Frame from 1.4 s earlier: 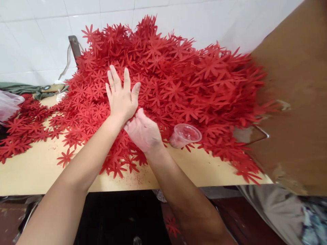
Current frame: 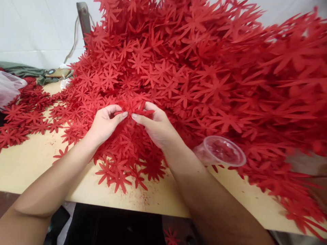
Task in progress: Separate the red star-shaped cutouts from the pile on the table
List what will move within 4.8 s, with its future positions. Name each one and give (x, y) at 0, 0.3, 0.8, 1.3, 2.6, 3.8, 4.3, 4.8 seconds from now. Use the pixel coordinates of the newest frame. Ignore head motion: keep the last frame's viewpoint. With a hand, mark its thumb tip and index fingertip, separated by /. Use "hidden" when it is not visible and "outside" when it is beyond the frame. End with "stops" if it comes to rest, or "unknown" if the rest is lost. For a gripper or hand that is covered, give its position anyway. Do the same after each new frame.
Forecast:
stack of red star-shaped cutouts: (131, 109) (134, 110) (136, 110) (135, 109) (138, 115) (137, 114) (145, 116) (154, 111)
left hand: (132, 114)/(125, 114) (132, 111)/(125, 112) (129, 113)/(128, 119) (133, 114)/(128, 110) (133, 110)/(129, 117) (136, 118)/(121, 115) (138, 113)/(130, 117) (122, 112)/(117, 93)
right hand: (130, 115)/(134, 112) (132, 114)/(136, 114) (132, 115)/(137, 114) (133, 115)/(137, 115) (133, 116)/(135, 116) (131, 118)/(136, 112) (137, 117)/(145, 116) (149, 105)/(151, 102)

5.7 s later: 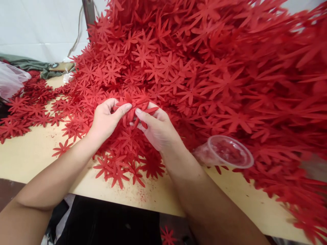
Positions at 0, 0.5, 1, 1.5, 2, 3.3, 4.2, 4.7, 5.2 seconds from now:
stack of red star-shaped cutouts: (137, 108) (147, 106) (155, 100) (137, 109) (136, 104) (134, 111) (151, 103) (130, 115) (155, 102)
left hand: (136, 103)/(122, 113) (135, 107)/(124, 112) (112, 101)/(113, 99) (137, 112)/(133, 112) (140, 108)/(124, 117) (143, 113)/(129, 114) (128, 105)/(120, 110) (133, 100)/(126, 115) (119, 98)/(117, 92)
right hand: (134, 110)/(136, 108) (142, 106)/(149, 105) (150, 99)/(155, 103) (134, 113)/(139, 109) (140, 103)/(143, 104) (132, 113)/(139, 114) (151, 97)/(159, 118) (127, 115)/(131, 111) (152, 98)/(156, 104)

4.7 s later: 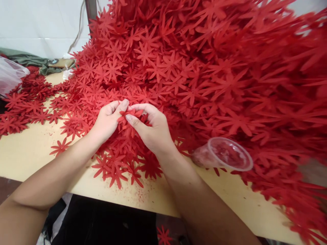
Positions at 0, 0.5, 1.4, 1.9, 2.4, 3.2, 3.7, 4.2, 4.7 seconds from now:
stack of red star-shaped cutouts: (130, 114) (156, 102) (159, 100) (150, 102) (156, 107) (147, 102) (156, 101) (170, 96) (167, 97)
left hand: (134, 99)/(126, 115) (119, 97)/(117, 91) (134, 100)/(129, 88) (149, 97)/(142, 98) (140, 92)/(138, 83) (150, 104)/(143, 107) (149, 98)/(138, 113) (147, 98)/(132, 106) (136, 94)/(128, 98)
right hand: (127, 115)/(131, 111) (153, 98)/(157, 104) (159, 92)/(160, 105) (152, 95)/(155, 109) (171, 81)/(153, 100) (145, 103)/(148, 102) (159, 94)/(162, 100) (163, 99)/(164, 95) (161, 96)/(165, 100)

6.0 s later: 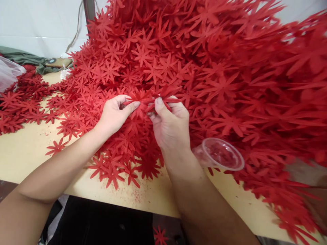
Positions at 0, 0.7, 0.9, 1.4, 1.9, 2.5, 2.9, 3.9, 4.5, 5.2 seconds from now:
stack of red star-shaped cutouts: (156, 101) (157, 100) (154, 100) (137, 113) (148, 104) (142, 107) (154, 103) (143, 105) (159, 100) (150, 101)
left hand: (142, 102)/(134, 107) (133, 93)/(131, 93) (145, 99)/(145, 98) (125, 87)/(124, 93) (130, 94)/(125, 97) (140, 96)/(127, 109) (142, 102)/(135, 107) (140, 102)/(131, 106) (137, 89)/(122, 107) (151, 109)/(149, 103)
right hand: (155, 97)/(157, 102) (155, 95)/(154, 104) (150, 97)/(151, 115) (135, 109)/(136, 113) (145, 100)/(150, 117) (138, 107)/(140, 104) (154, 97)/(158, 104) (140, 106)/(142, 97) (157, 97)/(160, 105) (149, 99)/(147, 116)

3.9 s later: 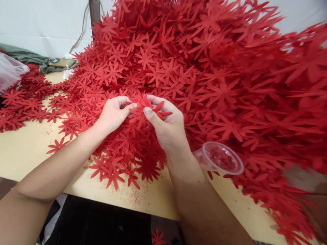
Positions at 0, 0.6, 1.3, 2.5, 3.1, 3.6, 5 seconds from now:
stack of red star-shaped cutouts: (146, 107) (162, 103) (153, 103) (149, 107) (147, 103) (158, 106) (144, 106)
left hand: (143, 103)/(134, 107) (141, 91)/(125, 108) (154, 111)/(152, 105) (146, 110)/(142, 112) (146, 107)/(135, 111) (140, 105)/(137, 101) (148, 104)/(141, 103)
right hand: (144, 107)/(146, 99) (160, 99)/(163, 107) (152, 101)/(150, 118) (152, 103)/(152, 111) (154, 99)/(154, 102) (164, 95)/(163, 114) (133, 115)/(135, 116)

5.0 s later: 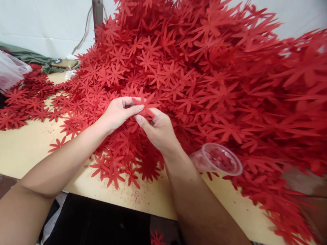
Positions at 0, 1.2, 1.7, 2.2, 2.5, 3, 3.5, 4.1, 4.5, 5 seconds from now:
stack of red star-shaped cutouts: (145, 107) (150, 109) (144, 105) (143, 100) (143, 105) (141, 111) (174, 109) (147, 104) (146, 107) (148, 104)
left hand: (149, 105)/(143, 104) (138, 96)/(134, 89) (144, 97)/(140, 102) (138, 98)/(133, 98) (143, 108)/(140, 109) (150, 100)/(135, 114) (154, 111)/(144, 115) (146, 107)/(141, 111) (145, 106)/(139, 111) (146, 115)/(147, 101)
right hand: (135, 115)/(136, 116) (146, 107)/(149, 111) (149, 105)/(150, 119) (154, 103)/(161, 100) (145, 108)/(146, 105) (140, 112)/(144, 108) (177, 101)/(180, 106) (142, 110)/(146, 104) (139, 112)/(143, 107) (146, 107)/(148, 107)

